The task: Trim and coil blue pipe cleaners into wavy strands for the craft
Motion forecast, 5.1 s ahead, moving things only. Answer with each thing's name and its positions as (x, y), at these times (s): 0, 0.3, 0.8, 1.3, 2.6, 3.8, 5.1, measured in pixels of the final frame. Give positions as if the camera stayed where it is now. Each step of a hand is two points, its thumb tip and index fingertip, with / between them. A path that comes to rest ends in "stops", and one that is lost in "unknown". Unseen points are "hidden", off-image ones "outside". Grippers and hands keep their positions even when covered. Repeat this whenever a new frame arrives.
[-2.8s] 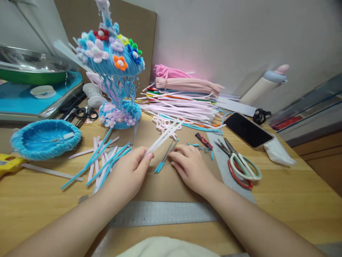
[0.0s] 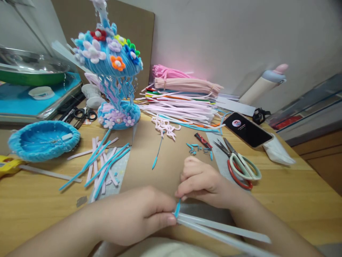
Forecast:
pair of translucent glue sticks: (219, 231) (191, 155) (175, 191) (175, 198) hidden (200, 166) (166, 138)
trimmed blue pipe cleaner: (178, 207) (163, 166) (172, 195) (173, 200) (173, 198) (174, 183) (191, 144)
left hand: (177, 217)/(167, 236) (164, 172)/(163, 185) (150, 201)/(163, 201) (157, 203)/(160, 209) (161, 201)/(163, 208) (179, 185)/(179, 204) (154, 157)/(158, 167)
right hand: (182, 195)/(176, 199) (180, 180)/(171, 178) (178, 203)/(180, 206) (180, 203)/(184, 207) (176, 202)/(180, 205) (178, 188)/(176, 196) (191, 146)/(191, 142)

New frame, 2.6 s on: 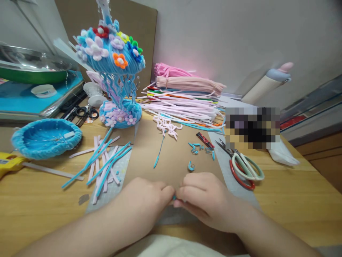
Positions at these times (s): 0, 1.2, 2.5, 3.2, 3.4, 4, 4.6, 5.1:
pair of translucent glue sticks: hidden (203, 165) (168, 137) (140, 120) (139, 120) (153, 127) (202, 145) (181, 175)
trimmed blue pipe cleaner: (175, 198) (176, 183) (193, 144) (176, 145) stops
trimmed blue pipe cleaner: (159, 153) (159, 153) (159, 153) (161, 145) (160, 148) (155, 192) (172, 175) (176, 178)
left hand: (162, 200)/(164, 207) (181, 184)/(180, 204) (156, 156)/(160, 166) (139, 143)/(144, 149) (139, 143)/(144, 149) (149, 147)/(153, 154) (173, 171)/(175, 183) (175, 181)/(177, 197)
right hand: (177, 201)/(182, 204) (180, 188)/(177, 196) (193, 145)/(193, 141) (158, 170)/(157, 171) (157, 173)/(153, 174) (161, 189)/(149, 197) (183, 171)/(176, 180) (191, 167)/(183, 172)

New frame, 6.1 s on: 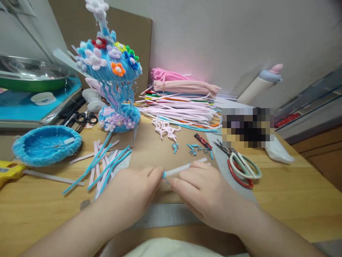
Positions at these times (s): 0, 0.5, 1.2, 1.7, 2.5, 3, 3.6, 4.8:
pair of translucent glue sticks: (183, 168) (215, 216) (183, 165) (185, 161) (190, 155) (191, 154) (194, 158) (163, 137)
trimmed blue pipe cleaner: (165, 176) (177, 205) (164, 174) (169, 192) (166, 170) (168, 173) (170, 178) (193, 154)
left hand: (154, 183)/(156, 187) (172, 210)/(162, 223) (158, 179)/(155, 188) (155, 198)/(158, 205) (166, 174)/(169, 187) (169, 177)/(170, 196) (171, 185)/(172, 196) (151, 158)/(156, 160)
right hand: (180, 187)/(177, 193) (179, 193)/(179, 197) (175, 183)/(178, 190) (172, 195)/(180, 194) (168, 175)/(170, 185) (172, 180)/(170, 189) (170, 173)/(177, 185) (180, 151)/(178, 146)

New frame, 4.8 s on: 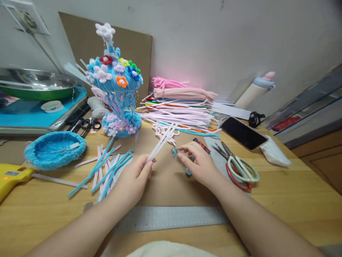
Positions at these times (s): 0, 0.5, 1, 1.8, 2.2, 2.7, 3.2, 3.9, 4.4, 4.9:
pair of translucent glue sticks: (162, 141) hidden hidden (119, 156) stops
trimmed blue pipe cleaner: (174, 152) (174, 152) (174, 152) (175, 149) (174, 160) (173, 168) (173, 167) (181, 165) (178, 168) (173, 167)
right hand: (179, 155)/(177, 150) (191, 146)/(188, 145) (197, 144)/(193, 145) (186, 149)/(182, 149) (178, 160)/(178, 161) (172, 172)/(174, 172) (175, 170)/(177, 168) (192, 153)/(194, 156) (184, 159)/(187, 161) (180, 163)/(183, 165)

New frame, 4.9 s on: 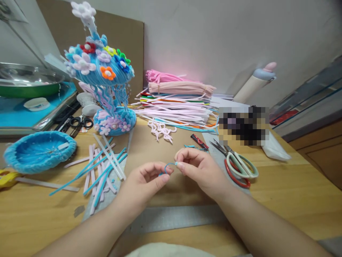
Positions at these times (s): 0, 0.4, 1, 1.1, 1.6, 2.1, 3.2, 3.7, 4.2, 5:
left hand: (171, 176)/(171, 173) (168, 174)/(167, 176) (165, 174)/(163, 177) (167, 173)/(162, 174) (166, 165)/(170, 168) (172, 177)/(169, 170) (167, 170)/(172, 181) (164, 170)/(169, 172) (169, 180)/(167, 185) (167, 181)/(167, 185)
right hand: (175, 164)/(179, 165) (172, 166)/(173, 168) (169, 170)/(172, 174) (170, 167)/(172, 171) (171, 164)/(172, 163) (170, 167)/(170, 169) (175, 160)/(176, 165) (177, 168)/(177, 167) (178, 162)/(184, 167) (180, 155)/(185, 160)

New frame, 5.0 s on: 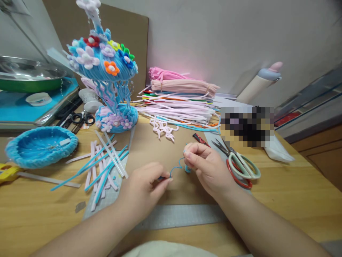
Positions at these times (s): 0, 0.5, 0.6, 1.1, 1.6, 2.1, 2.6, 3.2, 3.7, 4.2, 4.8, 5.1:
translucent glue stick: hidden hidden hidden hidden hidden hidden hidden (113, 158) (118, 165) (143, 159) (182, 150) (170, 165)
trimmed blue pipe cleaner: (177, 166) (178, 155) (178, 157) (168, 156) (171, 159) (182, 186) (173, 174) (169, 185) (168, 176) (165, 182) (171, 169) (167, 170)
left hand: (169, 180)/(169, 183) (176, 177)/(172, 168) (175, 176)/(172, 168) (162, 166)/(161, 167) (161, 165)/(162, 168) (169, 178)/(174, 183) (169, 176)/(167, 182) (167, 193)/(162, 210) (121, 148)/(111, 154) unknown
right hand: (184, 153)/(188, 158) (188, 147)/(188, 147) (187, 148)/(187, 148) (188, 146)/(181, 149) (182, 149)/(184, 157) (176, 161)/(174, 178) (181, 170)/(175, 175) (185, 174)/(175, 177) (185, 166)/(174, 167) (180, 170)/(170, 172) (183, 161)/(174, 162) (182, 164)/(174, 165)

